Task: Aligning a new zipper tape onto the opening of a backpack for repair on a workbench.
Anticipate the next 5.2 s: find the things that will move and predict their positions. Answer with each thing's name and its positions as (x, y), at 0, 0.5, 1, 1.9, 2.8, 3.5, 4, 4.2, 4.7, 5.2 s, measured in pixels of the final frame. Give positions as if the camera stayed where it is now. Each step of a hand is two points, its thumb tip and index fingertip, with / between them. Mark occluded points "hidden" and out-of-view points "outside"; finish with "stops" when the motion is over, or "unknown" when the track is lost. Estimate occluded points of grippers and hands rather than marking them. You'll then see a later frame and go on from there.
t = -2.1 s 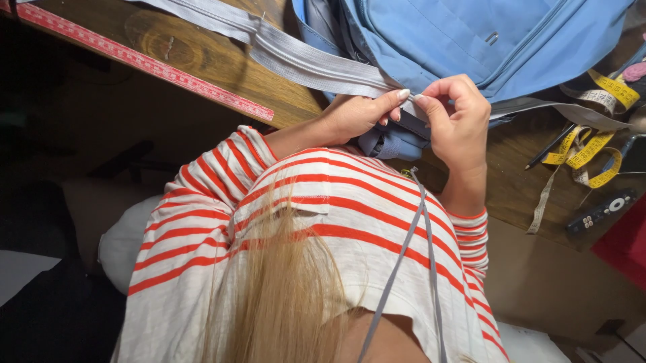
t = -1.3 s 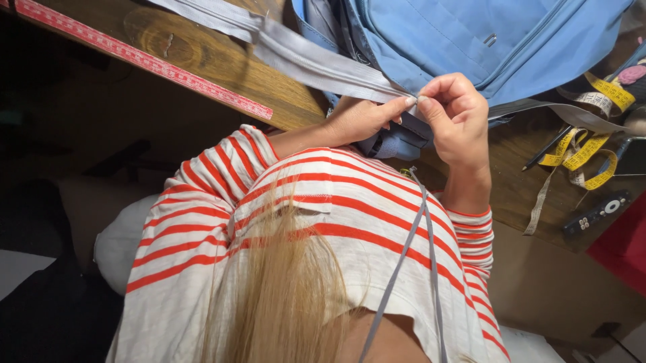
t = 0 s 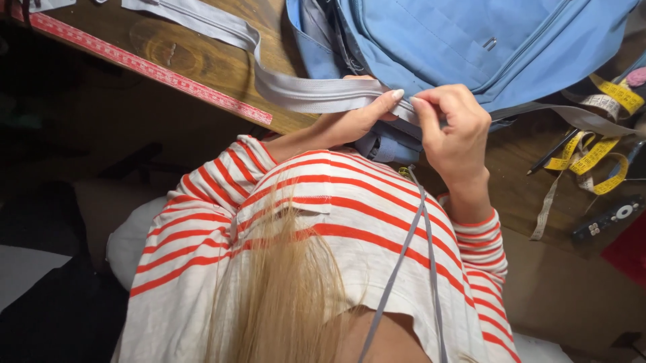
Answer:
long grey zipper tape: (369, 93) (367, 94) (367, 92) (367, 91) (369, 95) (376, 90) (374, 93) (373, 91) (375, 89) (348, 101)
left hand: (397, 94)/(390, 101) (394, 92)/(392, 102) (395, 92)/(391, 100) (397, 91)/(393, 100) (397, 95)/(393, 103) (400, 101)/(396, 105) (401, 98)/(396, 104) (400, 100)/(394, 107) (397, 97)/(390, 107) (340, 117)/(314, 135)
right hand: (417, 97)/(416, 97) (410, 93)/(415, 89) (415, 87)/(416, 87) (419, 91)/(421, 90) (413, 99)/(415, 106) (425, 108)/(432, 105) (429, 121)/(421, 119) (432, 99)/(436, 91) (414, 95)/(417, 99) (422, 104)/(422, 93)

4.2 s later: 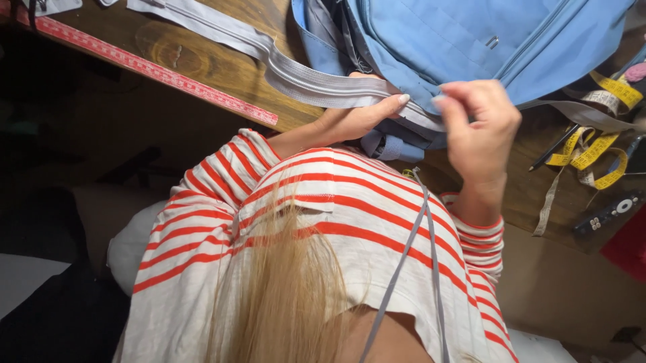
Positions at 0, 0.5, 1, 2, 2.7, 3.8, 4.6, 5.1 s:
long grey zipper tape: (378, 91) (379, 88) (346, 97) stops
blue backpack: (474, 46) (474, 46) (474, 46) (477, 39) (472, 38) (465, 36) (452, 31) (460, 35)
left hand: (405, 98)/(398, 106) (401, 96)/(394, 106) (349, 116)/(322, 134) (363, 36)/(352, 49) (363, 55)/(353, 56) (364, 81)/(354, 85) (337, 38)/(331, 50) (342, 30)/(339, 44)
right hand: (437, 98)/(440, 90) (418, 93)/(422, 98) (428, 102)/(427, 91) (358, 77)/(377, 78) (369, 71)/(375, 78) (364, 43)/(374, 49) (421, 243)/(436, 240) (362, 51)/(373, 44)

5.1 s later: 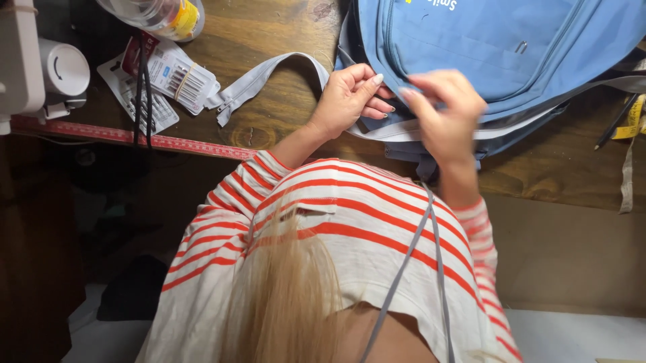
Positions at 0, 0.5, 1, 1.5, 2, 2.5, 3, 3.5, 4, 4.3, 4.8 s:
blue backpack: (493, 52) (490, 51) (486, 51) (483, 50) (482, 46) (484, 46) (483, 44) stops
left hand: (381, 77)/(380, 88) (375, 79)/(385, 86) (375, 80)/(385, 87) (375, 80)/(385, 87) (374, 79)/(384, 85) (381, 84)/(385, 85) (386, 64)/(368, 80) (376, 65)/(374, 76) (375, 64)/(374, 77) (374, 64)/(369, 64) (370, 65)/(369, 67)
right hand: (407, 91)/(416, 84) (387, 80)/(386, 78) (391, 75)/(386, 79) (387, 82)/(388, 83) (390, 81)/(391, 85) (393, 78)/(392, 83) (384, 86)/(389, 85) (395, 77)/(393, 81) (413, 76)/(408, 82) (360, 120)/(371, 121) (375, 53)/(373, 55)

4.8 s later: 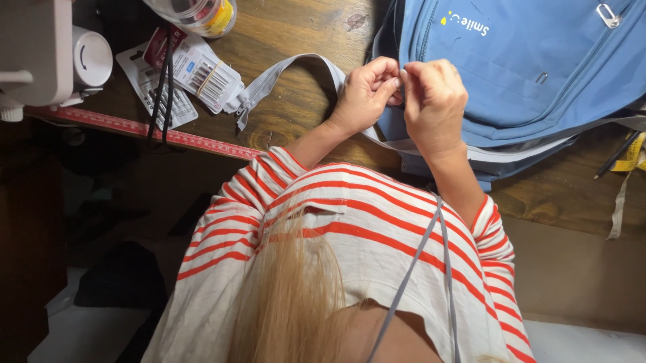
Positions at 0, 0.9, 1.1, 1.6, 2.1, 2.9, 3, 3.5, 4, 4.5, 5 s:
left hand: (400, 79)/(398, 81) (402, 79)/(397, 81) (401, 78)/(397, 80) (395, 79)/(398, 81) (400, 80)/(398, 65) (397, 80)/(402, 60) (397, 79)/(400, 59) (398, 79)/(399, 62) (394, 81)/(403, 64) (394, 82)/(400, 63) (395, 82)/(397, 59)
right hand: (410, 70)/(408, 71) (410, 66)/(410, 67) (411, 61)/(412, 65) (413, 68)/(414, 84) (424, 49)/(423, 56) (409, 54)/(413, 56) (414, 49)/(414, 57) (417, 43)/(413, 48) (412, 58)/(405, 50) (413, 54)/(411, 60) outside/(460, 5)

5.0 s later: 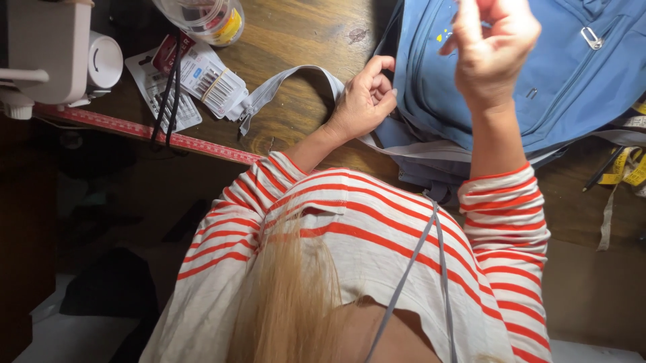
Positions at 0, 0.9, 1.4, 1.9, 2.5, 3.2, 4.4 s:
blue backpack: (515, 83) (513, 76) (517, 73) (526, 63) (526, 65) (526, 63) (544, 56)
left hand: (393, 93)/(395, 72) (389, 44)/(387, 53) (408, 42)/(402, 24) (409, 52)/(406, 28) (410, 54)/(409, 33) (413, 53)/(419, 37) (417, 32)/(404, 29)
right hand: outside/(454, 24) (398, 60)/(417, 51) (397, 67)/(406, 67) (420, 18)/(422, 18) (419, 21)/(423, 20) (416, 29)/(427, 36) (379, 6)/outside

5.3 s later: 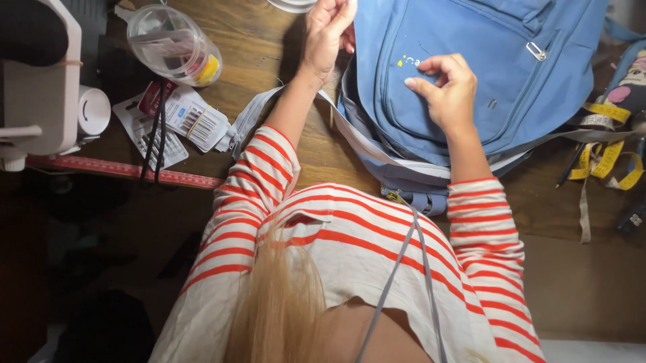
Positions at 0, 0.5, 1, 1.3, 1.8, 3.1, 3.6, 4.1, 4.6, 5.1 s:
long grey zipper tape: (416, 167) (416, 167) (416, 167) (437, 167) (431, 168) (420, 144) stops
blue backpack: (478, 81) (478, 82) (468, 116) (467, 127) (488, 135) (493, 120) (490, 118) (495, 120) stops
left hand: (355, 2)/(354, 16) (337, 1)/(341, 16) (400, 73)/(397, 88) (426, 158)/(425, 147) (440, 167)/(430, 168) (438, 160)/(436, 162) (430, 156)/(432, 152) (433, 156)/(438, 164) (434, 155)/(437, 166) (438, 151)/(439, 147)
right hand: (406, 82)/(421, 71) (418, 55)/(432, 53) (538, 224)/(552, 222) (472, 178)/(483, 173) (447, 168)/(455, 163) (450, 154)/(456, 155) (459, 154)/(463, 156) (444, 150)/(449, 149) (444, 142)/(450, 144) (450, 149)/(455, 147)

